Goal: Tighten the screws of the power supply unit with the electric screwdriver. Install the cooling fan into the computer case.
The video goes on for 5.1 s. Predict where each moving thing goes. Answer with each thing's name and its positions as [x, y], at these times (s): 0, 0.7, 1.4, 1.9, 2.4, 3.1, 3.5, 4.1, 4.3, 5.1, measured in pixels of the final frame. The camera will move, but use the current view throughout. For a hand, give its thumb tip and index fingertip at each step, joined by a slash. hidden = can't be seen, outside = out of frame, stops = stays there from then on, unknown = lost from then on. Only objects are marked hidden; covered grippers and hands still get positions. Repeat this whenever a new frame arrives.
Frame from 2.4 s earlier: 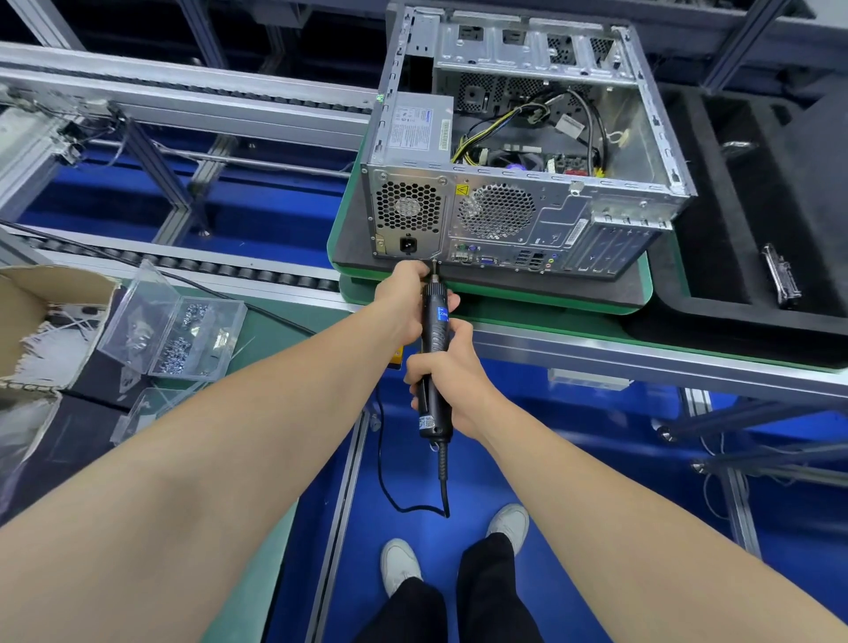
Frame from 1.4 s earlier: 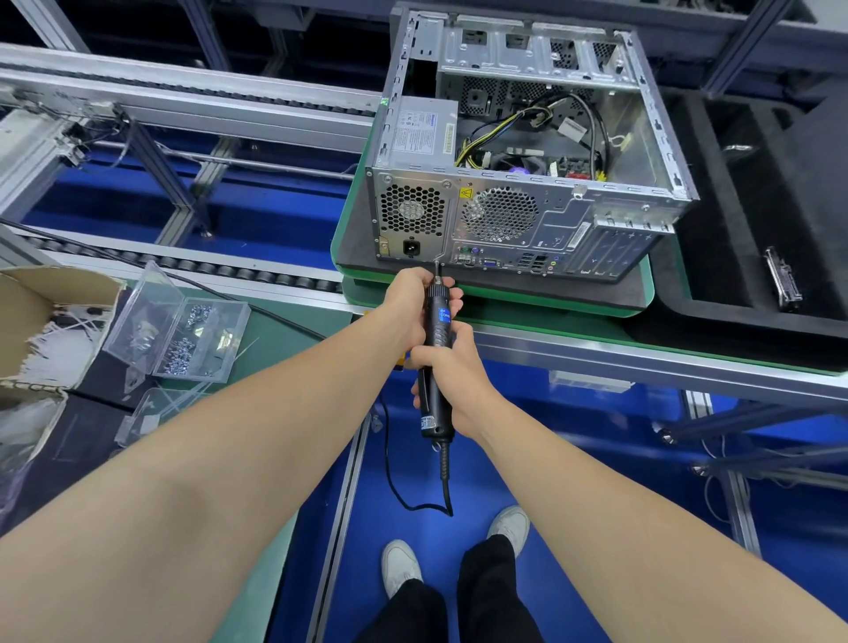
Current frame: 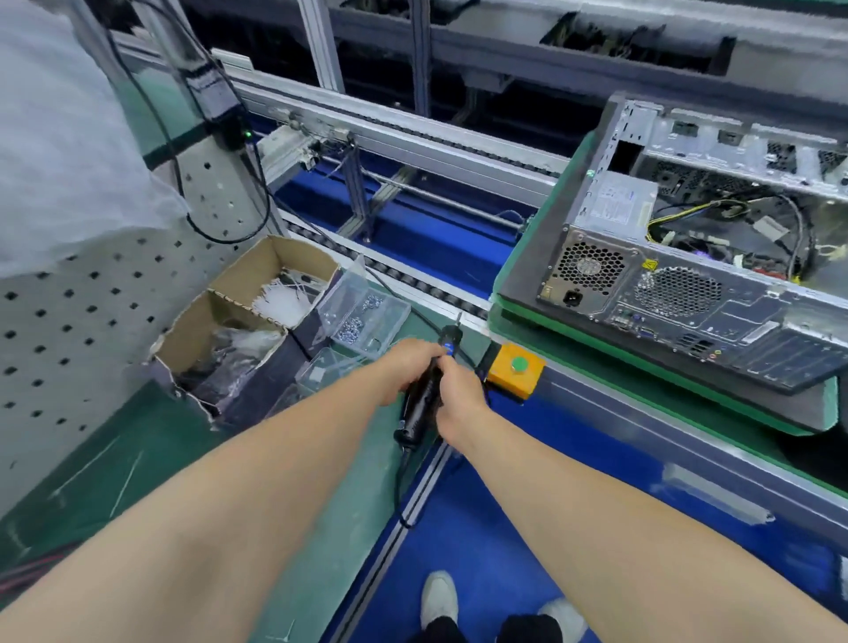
black electric screwdriver: [427, 387] [388, 400] [399, 408] [427, 359] stops
left hand: [446, 354]/[442, 363] [400, 388]/[392, 360] [421, 378]/[401, 350] [448, 290]/[447, 291] [818, 146]/[820, 173] outside outside outside outside outside
right hand: [432, 362]/[421, 366] [409, 403]/[403, 397] [430, 390]/[425, 390] [457, 322]/[447, 322] [828, 177]/[804, 182] outside outside outside outside outside

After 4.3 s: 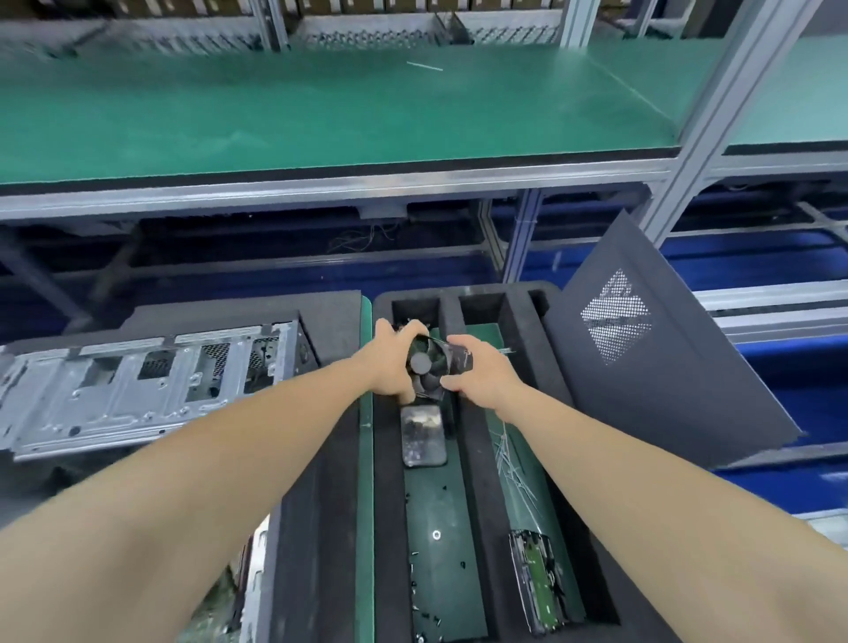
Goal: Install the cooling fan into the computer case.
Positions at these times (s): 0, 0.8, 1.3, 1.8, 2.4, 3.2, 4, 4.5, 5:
black square cooling fan: [432, 363] [131, 362] outside outside outside outside outside outside outside
left hand: [406, 403]/[424, 337] [115, 272]/[142, 336] outside [11, 523]/[42, 534] [26, 584]/[35, 590] [77, 542]/[54, 493] outside outside [145, 556]/[148, 542]
right hand: [442, 379]/[447, 339] [228, 344]/[229, 387] [134, 506]/[140, 527] [144, 588]/[143, 609] [110, 616]/[122, 610] [102, 541]/[103, 517] [204, 611]/[180, 604] [191, 608]/[152, 624] [200, 590]/[186, 590]

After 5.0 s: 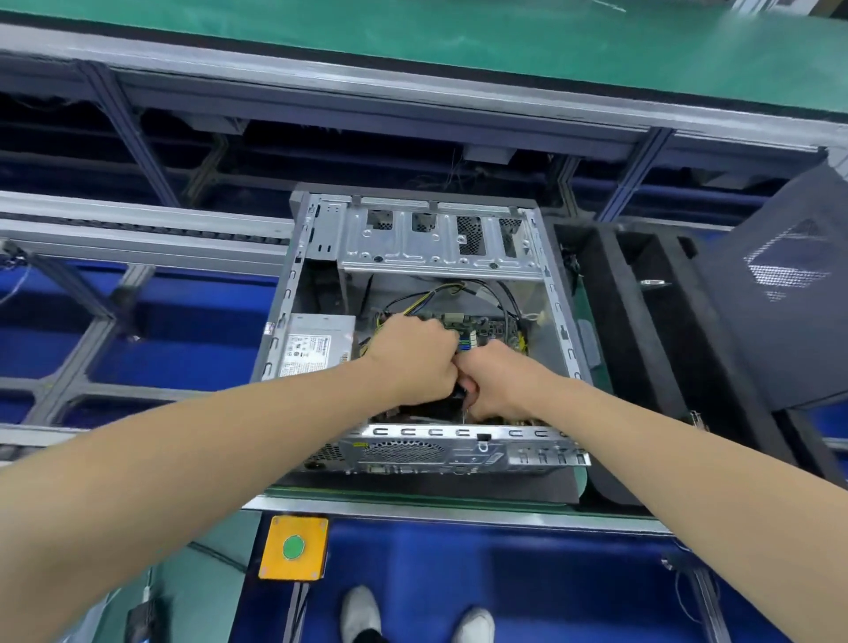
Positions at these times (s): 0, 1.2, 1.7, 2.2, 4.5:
black square cooling fan: [431, 411] hidden hidden [423, 444] [424, 443]
right hand: [475, 399]/[477, 393] [485, 425]/[478, 406] [487, 428]/[483, 410] [483, 429]/[484, 414] [482, 439]/[477, 396]

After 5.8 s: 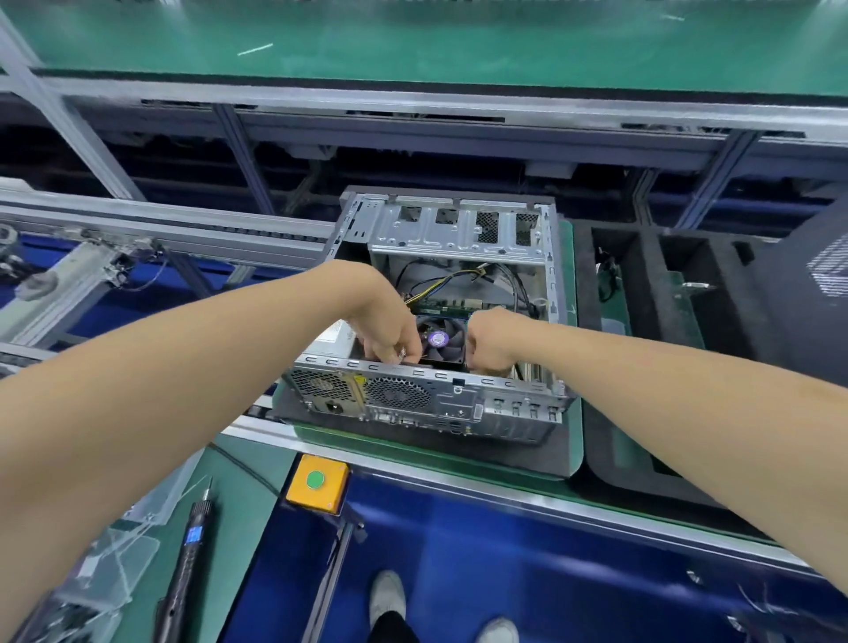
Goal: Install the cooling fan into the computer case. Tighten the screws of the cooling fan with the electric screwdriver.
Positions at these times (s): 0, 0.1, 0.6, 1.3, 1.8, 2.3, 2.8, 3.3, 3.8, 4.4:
black square cooling fan: [413, 363] [414, 362] [409, 364] [414, 359] [416, 344] stops
left hand: [393, 359]/[394, 367] [398, 357]/[403, 363] [392, 358]/[402, 364] [429, 345]/[419, 352] [480, 310]/[469, 314] [654, 326]/[645, 341] [608, 376]/[610, 380] [607, 354]/[617, 367] [639, 338]/[643, 347] [589, 220]/[599, 217]
right hand: [479, 356]/[480, 359] [462, 344]/[461, 354] [432, 367]/[431, 368] [432, 330]/[433, 350] [556, 272]/[549, 280] [674, 328]/[671, 336] [653, 416]/[641, 426] [618, 447]/[616, 448] [624, 376]/[623, 377] [595, 214]/[583, 222]

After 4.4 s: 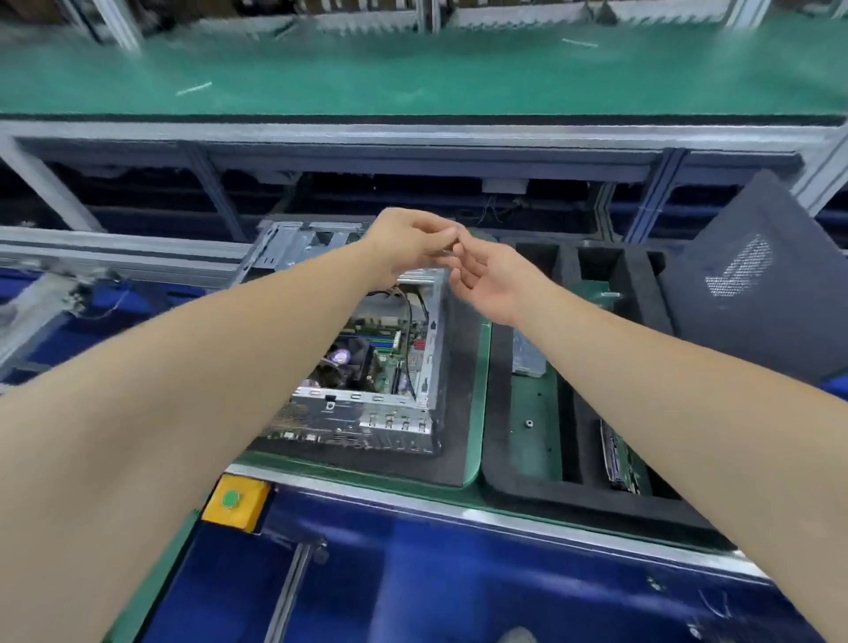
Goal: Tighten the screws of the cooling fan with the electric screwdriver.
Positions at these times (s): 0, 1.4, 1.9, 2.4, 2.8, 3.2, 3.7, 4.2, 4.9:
black electric screwdriver: hidden [61, 623] [19, 591] [119, 602] [223, 633] outside [266, 529] [310, 477] [248, 558]
black square cooling fan: [315, 378] hidden hidden hidden hidden hidden hidden [317, 379] [286, 387]
left hand: [453, 241]/[461, 238] [98, 524]/[107, 529] [94, 464]/[92, 465] [194, 417]/[199, 425] [280, 412]/[287, 418] [298, 393]/[310, 407] [288, 332]/[311, 333] [340, 368]/[342, 373] [301, 378]/[314, 398]
right hand: [457, 236]/[449, 243] [96, 539]/[125, 541] [72, 485]/[79, 495] [174, 462]/[198, 457] [265, 458]/[279, 461] [276, 445]/[268, 480] [331, 385]/[330, 399] [352, 377]/[361, 379] [304, 428]/[316, 416]

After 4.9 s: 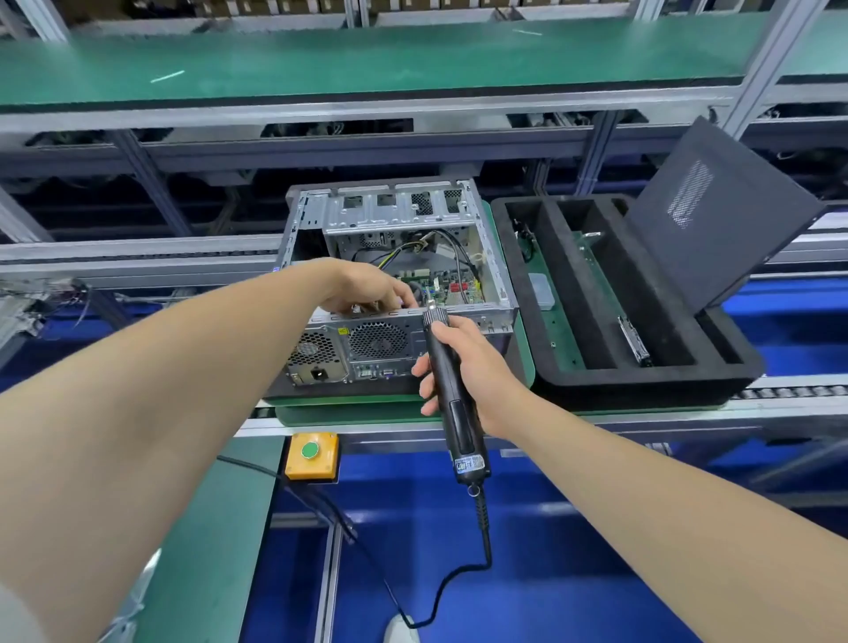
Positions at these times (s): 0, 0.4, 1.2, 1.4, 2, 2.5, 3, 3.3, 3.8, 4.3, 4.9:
black electric screwdriver: [453, 398] [434, 435] [426, 446] [426, 433] [425, 424] [429, 418] [430, 417] [429, 417] [432, 419] [432, 420] [423, 440]
left hand: [390, 307]/[408, 320] [393, 312]/[390, 308] [399, 319]/[408, 310] [409, 315]/[412, 320] [409, 308]/[415, 321] [412, 310]/[411, 325] [414, 306]/[411, 319] [413, 308]/[413, 321] [416, 296]/[414, 317] [412, 308]/[404, 321] [400, 308]/[410, 311]
right hand: [430, 328]/[428, 324] [414, 367]/[413, 365] [408, 376]/[404, 350] [410, 364]/[407, 337] [409, 354]/[405, 329] [408, 352]/[409, 326] [411, 349]/[407, 326] [411, 347]/[407, 327] [407, 352]/[402, 329] [405, 353]/[400, 335] [395, 441]/[397, 346]

